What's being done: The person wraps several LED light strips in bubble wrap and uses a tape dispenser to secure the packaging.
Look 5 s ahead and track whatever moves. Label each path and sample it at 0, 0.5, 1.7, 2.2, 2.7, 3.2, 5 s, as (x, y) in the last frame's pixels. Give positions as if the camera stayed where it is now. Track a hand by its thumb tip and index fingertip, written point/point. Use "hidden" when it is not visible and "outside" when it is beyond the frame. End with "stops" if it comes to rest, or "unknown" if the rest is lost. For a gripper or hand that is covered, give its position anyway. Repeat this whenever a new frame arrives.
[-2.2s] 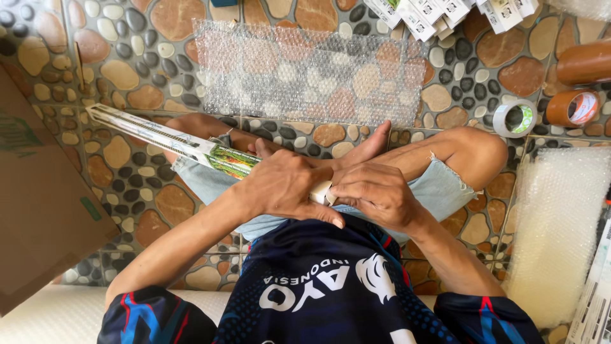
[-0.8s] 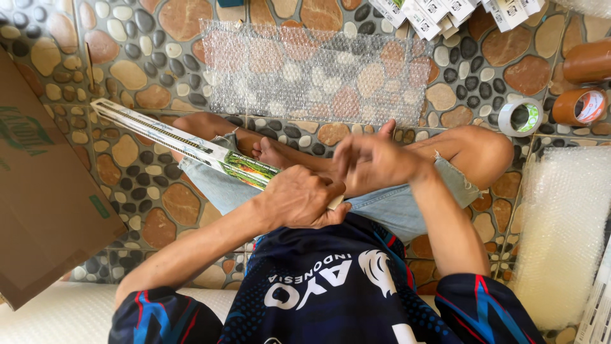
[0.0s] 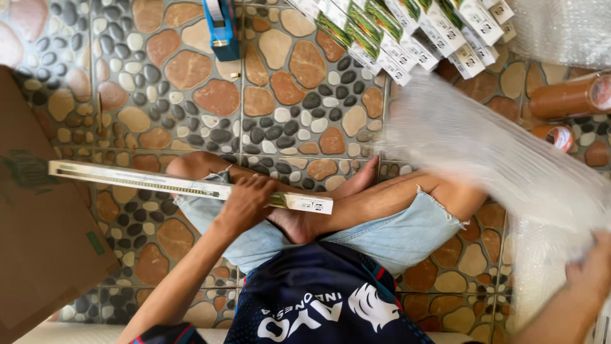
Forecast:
long white LED light box: (191, 187) (209, 171) outside (315, 2) stops
blue tape dispenser: (221, 29) (221, 29) (194, 38) (186, 53) stops
stack of large bubble wrap sheets: (563, 29) (563, 29) (563, 29) (563, 29) outside outside outside
left hand: (272, 213)/(275, 191) (264, 190)/(268, 178) (209, 58)/(183, 57) (370, 73)/(345, 54) outside outside outside

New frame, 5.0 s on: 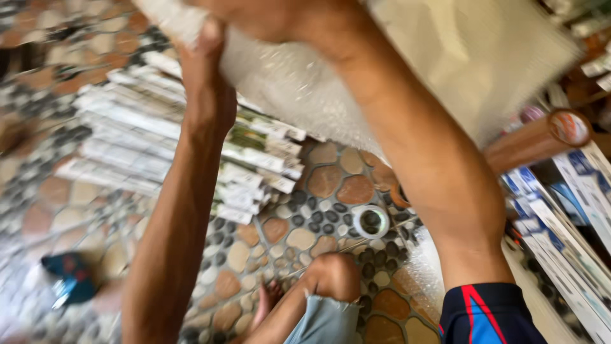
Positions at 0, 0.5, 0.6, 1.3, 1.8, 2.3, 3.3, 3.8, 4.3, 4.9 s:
blue tape dispenser: (67, 277) (67, 277) (67, 277) (67, 277) (67, 277) (71, 300) (365, 218) stops
stack of large bubble wrap sheets: (382, 67) outside outside outside outside outside outside outside outside outside
left hand: (217, 32)/(216, 7) outside outside outside outside outside outside outside outside outside

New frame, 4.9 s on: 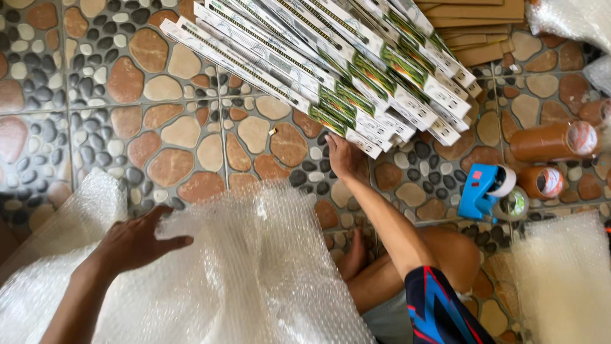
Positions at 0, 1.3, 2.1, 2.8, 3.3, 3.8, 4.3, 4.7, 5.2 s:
long white LED light box: (270, 88) (270, 88) (270, 88) (270, 88) (270, 88) (264, 125) (272, 241) (283, 238) (281, 235)
large bubble wrap sheet: hidden (266, 220) (340, 156) (269, 160) (277, 165) (264, 171) (276, 199) stops
large bubble wrap sheet: (248, 263) hidden (158, 198) stops
left hand: (193, 246)/(173, 217) (203, 191)/(198, 155) (188, 285)/(167, 249) (219, 250)/(216, 213) (292, 187)/(267, 160) (293, 185)/(266, 163) (300, 228)/(290, 198) (287, 221)/(286, 207) (283, 222)/(285, 209)
right hand: (326, 137)/(327, 136) (361, 194)/(367, 166) (408, 180)/(406, 182) (318, 225)/(327, 231) (368, 103)/(378, 94) (374, 135)/(380, 120) (338, 218)/(337, 199) (329, 222)/(333, 206) (328, 243)/(325, 236)

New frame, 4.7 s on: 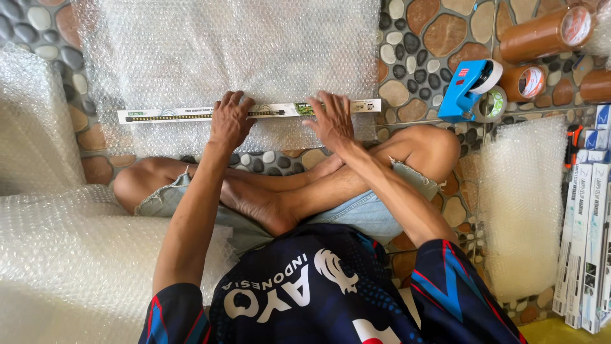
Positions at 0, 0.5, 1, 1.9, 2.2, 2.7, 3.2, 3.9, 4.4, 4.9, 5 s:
long white LED light box: (250, 112) (256, 111) (262, 108) (252, 108) (252, 108) (255, 109) (259, 105) (254, 107) (246, 46) (239, 14) (241, 14)
large bubble wrap sheet: (239, 67) (239, 67) (250, 75) (243, 72) (245, 62) (242, 54) (244, 58) (238, 36) outside outside outside
left hand: (257, 124)/(257, 108) (254, 125)/(255, 109) (259, 121)/(262, 103) (253, 118)/(256, 108) (279, 129)/(258, 105) (265, 103)/(261, 103) (269, 102)/(266, 99) (288, 108)/(260, 103) (280, 39)/(258, 17) (257, 30)/outside (254, 30)/(259, 2)
right hand: (303, 123)/(308, 104) (302, 144)/(299, 138) (312, 141)/(313, 140) (309, 138)/(310, 139) (314, 134)/(314, 134) (315, 96)/(318, 90) (311, 117)/(322, 97) (295, 125)/(300, 107) (275, 41)/(287, 36) (264, 26)/outside (267, 38)/(284, 26)

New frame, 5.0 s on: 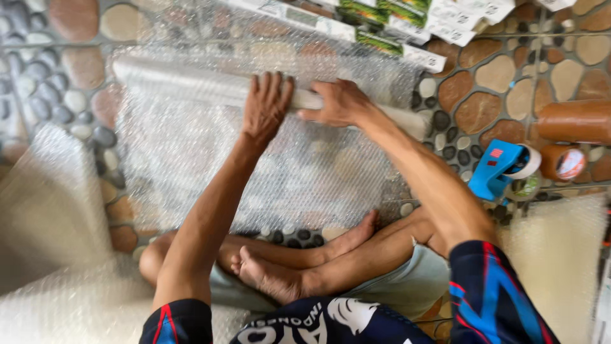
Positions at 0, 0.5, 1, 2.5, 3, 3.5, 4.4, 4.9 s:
long white LED light box: (272, 94) (311, 161) (352, 189) (328, 192) (340, 202) (348, 201) (343, 204) (362, 201)
blue tape dispenser: (501, 170) (504, 170) (483, 153) (485, 162) stops
large bubble wrap sheet: (272, 94) (311, 161) (352, 189) (328, 192) (340, 202) (348, 201) (343, 204) (362, 201)
left hand: (283, 108)/(291, 85) (319, 188)/(311, 162) (366, 227)/(364, 212) (360, 196)/(339, 164) (362, 180)/(356, 179) (374, 193)/(363, 180) (366, 224)/(364, 205) (386, 228)/(376, 200)
right hand: (298, 124)/(314, 106) (539, 151)/(566, 144) (478, 187)/(501, 181) (496, 185)/(509, 179) (487, 210)/(494, 207) (360, 263)/(375, 255) (503, 202)/(507, 203) (382, 206)/(395, 204)

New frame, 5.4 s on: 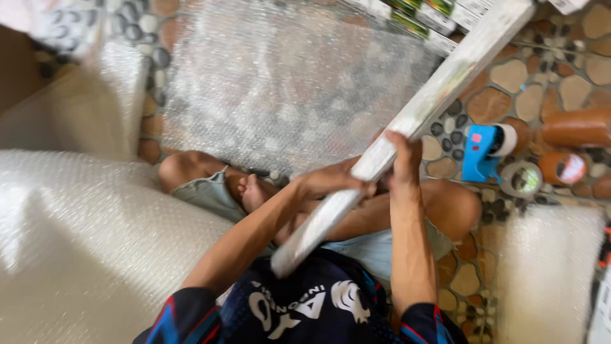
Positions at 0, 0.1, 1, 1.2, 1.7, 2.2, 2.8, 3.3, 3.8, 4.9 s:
long white LED light box: (401, 136) (439, 123) (558, 58) (489, 89) stops
long white LED light box: (396, 17) (396, 17) (396, 17) outside outside (279, 114) (285, 119) (292, 121) stops
large bubble wrap sheet: (401, 136) (439, 123) (558, 58) (489, 89) stops
large bubble wrap sheet: (291, 88) (291, 88) (291, 88) (291, 88) (291, 88) (291, 88) (288, 101) (285, 101) (298, 103) (289, 95)
left hand: (382, 197)/(389, 176) (359, 212)/(357, 178) (320, 151)/(301, 112) (317, 150)/(301, 109) (321, 149)/(303, 106) (307, 126)/(304, 107) (296, 135)/(299, 120) (299, 135)/(301, 126) (301, 136)/(306, 122) (310, 118)/(307, 116)
right hand: (385, 136)/(392, 130) (428, 116)/(434, 119) (486, 66)/(494, 58) (455, 53)/(452, 26) (485, 37)/(508, 4) (396, 150)/(401, 132) (323, 176)/(323, 169) (320, 168)/(320, 166) (319, 169)/(322, 168) (440, 151)/(435, 127)

